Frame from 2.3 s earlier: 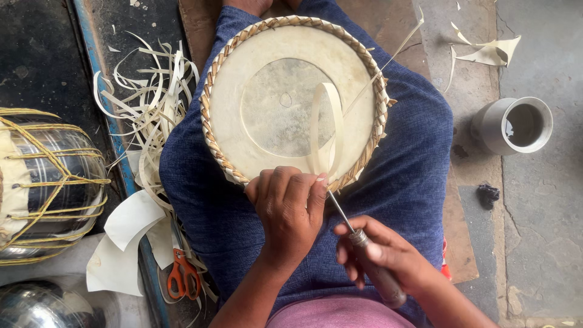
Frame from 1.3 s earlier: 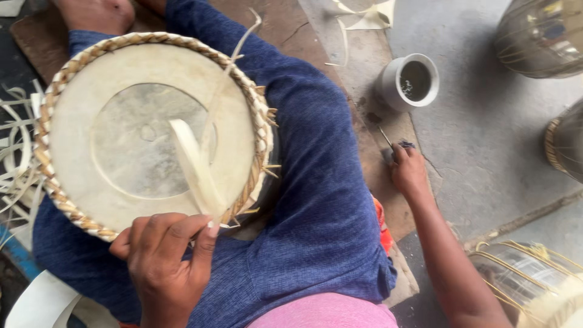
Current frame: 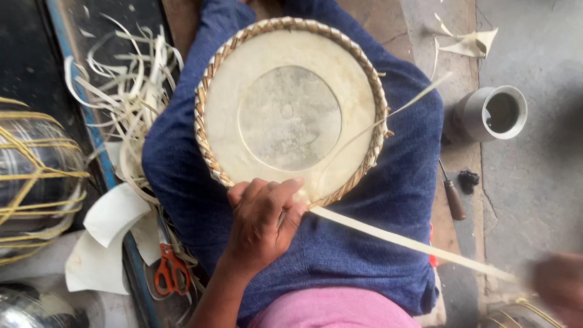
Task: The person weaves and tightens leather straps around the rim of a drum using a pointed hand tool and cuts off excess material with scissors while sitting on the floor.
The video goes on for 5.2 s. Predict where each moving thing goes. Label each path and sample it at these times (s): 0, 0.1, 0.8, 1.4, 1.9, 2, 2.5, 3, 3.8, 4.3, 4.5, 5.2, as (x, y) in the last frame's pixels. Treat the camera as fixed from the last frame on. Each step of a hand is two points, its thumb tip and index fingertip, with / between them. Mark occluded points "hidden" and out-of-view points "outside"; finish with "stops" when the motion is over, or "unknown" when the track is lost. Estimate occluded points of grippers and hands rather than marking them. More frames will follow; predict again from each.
drum with cream hide head and braided rim: (291, 113) (292, 112) (307, 118) (304, 118) (280, 112) (288, 112) (300, 109) (285, 112) (284, 119) (283, 118) (273, 117) (274, 118)
awl with wooden handle: (451, 193) (451, 193) (451, 193) (451, 193) (451, 193) (465, 195) (580, 166) (532, 101) (331, 149) (319, 188) (363, 216) (363, 210)
cream leather strap: (414, 244) (428, 251) (396, 228) (319, 189) (363, 245) stops
left hand: (305, 204)/(300, 180) (308, 206)/(306, 182) (322, 209)/(317, 198) (317, 207)/(314, 204) (294, 213)/(293, 199) (301, 214)/(300, 200) (310, 211)/(308, 197) (308, 211)/(302, 203) (306, 205)/(305, 202) (301, 204)/(300, 198) (297, 201)/(299, 193) (300, 203)/(302, 198)
right hand: (499, 286)/(498, 284) (511, 287)/(509, 282) (333, 238)/(334, 227) (359, 224)/(360, 255) (466, 211)/(465, 214) (459, 211)/(471, 208) (572, 181)/outside (544, 110)/(561, 106) (500, 125)/(479, 144) (443, 246)/(428, 214) (449, 285)/(415, 241) (443, 283)/(410, 239)

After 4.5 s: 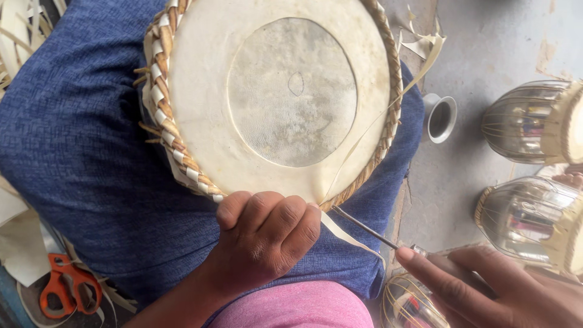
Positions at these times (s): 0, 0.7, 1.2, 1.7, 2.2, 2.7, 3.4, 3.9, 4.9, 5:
drum with cream hide head and braided rim: (277, 95) (277, 94) (276, 99) (280, 99) (284, 98) (314, 96) (433, 142) (469, 137) (467, 126) (467, 126)
awl with wooden handle: (426, 261) (427, 253) (441, 257) (441, 253) (433, 261) (401, 254) (439, 327) outside stops
cream leather strap: (392, 105) (392, 105) (392, 105) (392, 105) (392, 105) (392, 105) (446, 209) (380, 261) (351, 183) (373, 132)
left hand: (304, 218)/(314, 212) (312, 223)/(316, 216) (314, 227)/(318, 219) (316, 230)/(319, 221) (316, 234)/(322, 221) (320, 233)/(325, 220) (392, 198)/(395, 193) (398, 205)/(411, 196) (430, 259)/(414, 255) (406, 237)/(385, 237)
right hand: (444, 296)/(418, 255) (453, 303)/(420, 257) (459, 306)/(416, 262) (458, 298)/(416, 258) (449, 290)/(418, 252) (396, 291)/(391, 262) (354, 279)/(346, 237) (392, 270)/(371, 265) (405, 239)/(393, 220) (393, 220)/(380, 207)

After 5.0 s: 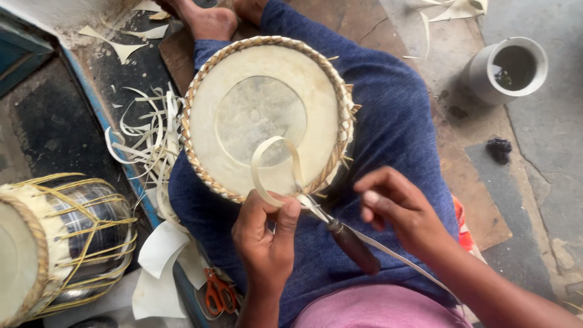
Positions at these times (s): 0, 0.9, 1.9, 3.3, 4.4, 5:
drum with cream hide head and braided rim: (266, 120) (259, 135) (260, 137) (267, 131) stops
awl with wooden handle: (343, 235) (318, 258) (326, 256) (334, 259) (332, 248) (331, 250)
left hand: (300, 201)/(295, 206) (282, 198)/(270, 205) (282, 196)/(273, 206) (283, 191)/(276, 203) (290, 192)/(282, 193) (298, 192)/(290, 191)
right hand: (368, 200)/(358, 193) (336, 256)/(325, 233) (331, 255)/(320, 234) (328, 241)/(326, 210) (304, 195)/(299, 189) (313, 252)/(313, 228)

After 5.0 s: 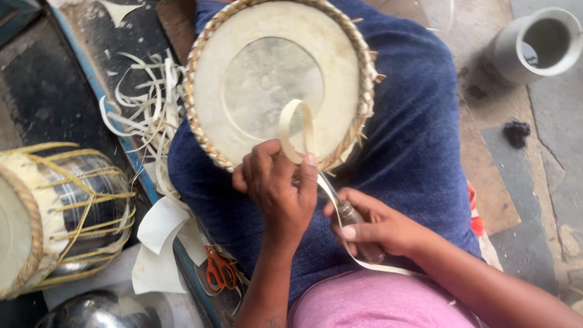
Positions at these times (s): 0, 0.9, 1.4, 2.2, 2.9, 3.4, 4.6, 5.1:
drum with cream hide head and braided rim: (279, 87) (259, 98) (264, 108) (262, 104) (246, 79) (262, 89) (214, 75) (239, 77)
awl with wooden handle: (351, 219) (489, 117) (466, 106) (466, 106) (496, 113) (392, 165) (333, 167) (323, 167)
cream leather strap: (364, 264) (364, 264) (364, 264) (364, 264) (390, 180) (140, 9) (116, 6) outside
cream leather strap: (293, 108) (344, 194) (317, 200) (331, 199) (376, 157) outside outside outside
left hand: (314, 157)/(304, 155) (302, 181)/(296, 184) (306, 191)/(295, 193) (298, 191)/(303, 186) (265, 104)/(246, 104) (262, 71)/(246, 103) (229, 82)/(228, 106) (232, 88)/(230, 110)
right hand: (328, 220)/(328, 195) (481, 119)/(489, 100) (340, 209)/(350, 211) (337, 207)/(344, 223) (492, 130)/(504, 122) (405, 185)/(399, 132) (370, 183)/(360, 139) (360, 186)/(344, 146)

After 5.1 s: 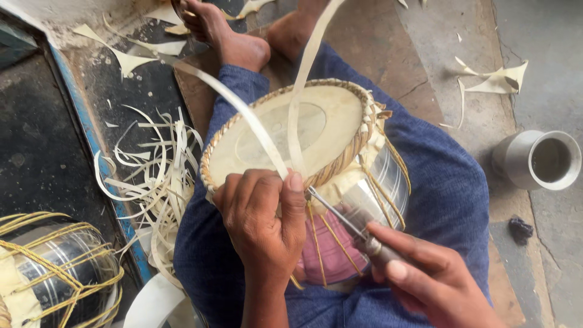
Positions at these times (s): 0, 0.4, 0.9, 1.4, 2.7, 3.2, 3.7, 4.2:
drum with cream hide head and braided rim: (305, 166) (310, 168) (311, 172) (309, 168) (312, 177) stops
awl with wooden handle: (379, 251) (376, 247) (371, 235) (354, 239) outside stops
cream leather strap: (232, 98) (231, 129) (234, 137) (234, 124) (517, 301) (318, 222) (397, 275) (291, 229)
cream leather strap: (302, 77) (271, 98) (265, 103) (265, 125) (348, 165) stops
left hand: (299, 174)/(290, 190) (288, 178)/(284, 193) (287, 178)/(282, 193) (298, 184)/(294, 193) (332, 212)/(326, 208) (384, 281)/(379, 268) (368, 280)/(361, 275) (341, 254)/(333, 249)
right hand: (392, 270)/(374, 229) (393, 263)/(377, 226) (391, 252)/(371, 215) (367, 262)/(360, 215) outside (395, 281)/(389, 248) (380, 271)/(379, 224) (404, 249)/(401, 225)

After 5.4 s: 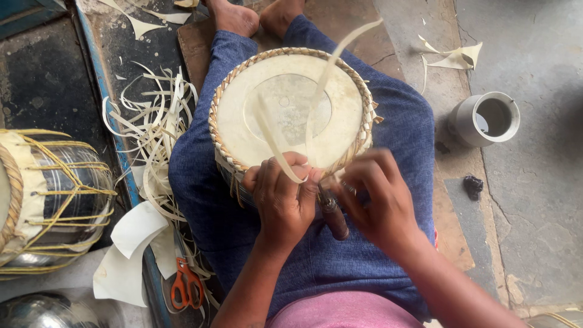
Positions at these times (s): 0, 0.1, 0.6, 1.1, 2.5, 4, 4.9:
drum with cream hide head and braided rim: (291, 121) (295, 120) (286, 100) (264, 101) (285, 108) (292, 97) (287, 114)
awl with wooden handle: (331, 210) (331, 210) (337, 171) (452, 169) (458, 184) (449, 189) (363, 166)
cream leather strap: (271, 138) (276, 131) (226, 40) (306, 143) (341, 200) (373, 207) (373, 207)
cream leather strap: (323, 80) (323, 80) (283, 40) (261, 12) (296, 41) (276, 8) (292, 30)
left hand: (319, 169)/(310, 167) (319, 164)/(308, 163) (294, 93)/(280, 104) (266, 89)/(245, 96) (302, 125)/(296, 107) (291, 91)/(277, 100) (330, 124)/(288, 102)
right hand: (335, 190)/(349, 177) (324, 222)/(341, 196) (318, 210)/(314, 172) (443, 181)/(458, 166) (329, 180)/(324, 150) (443, 197)/(460, 192) (372, 189)/(366, 149)

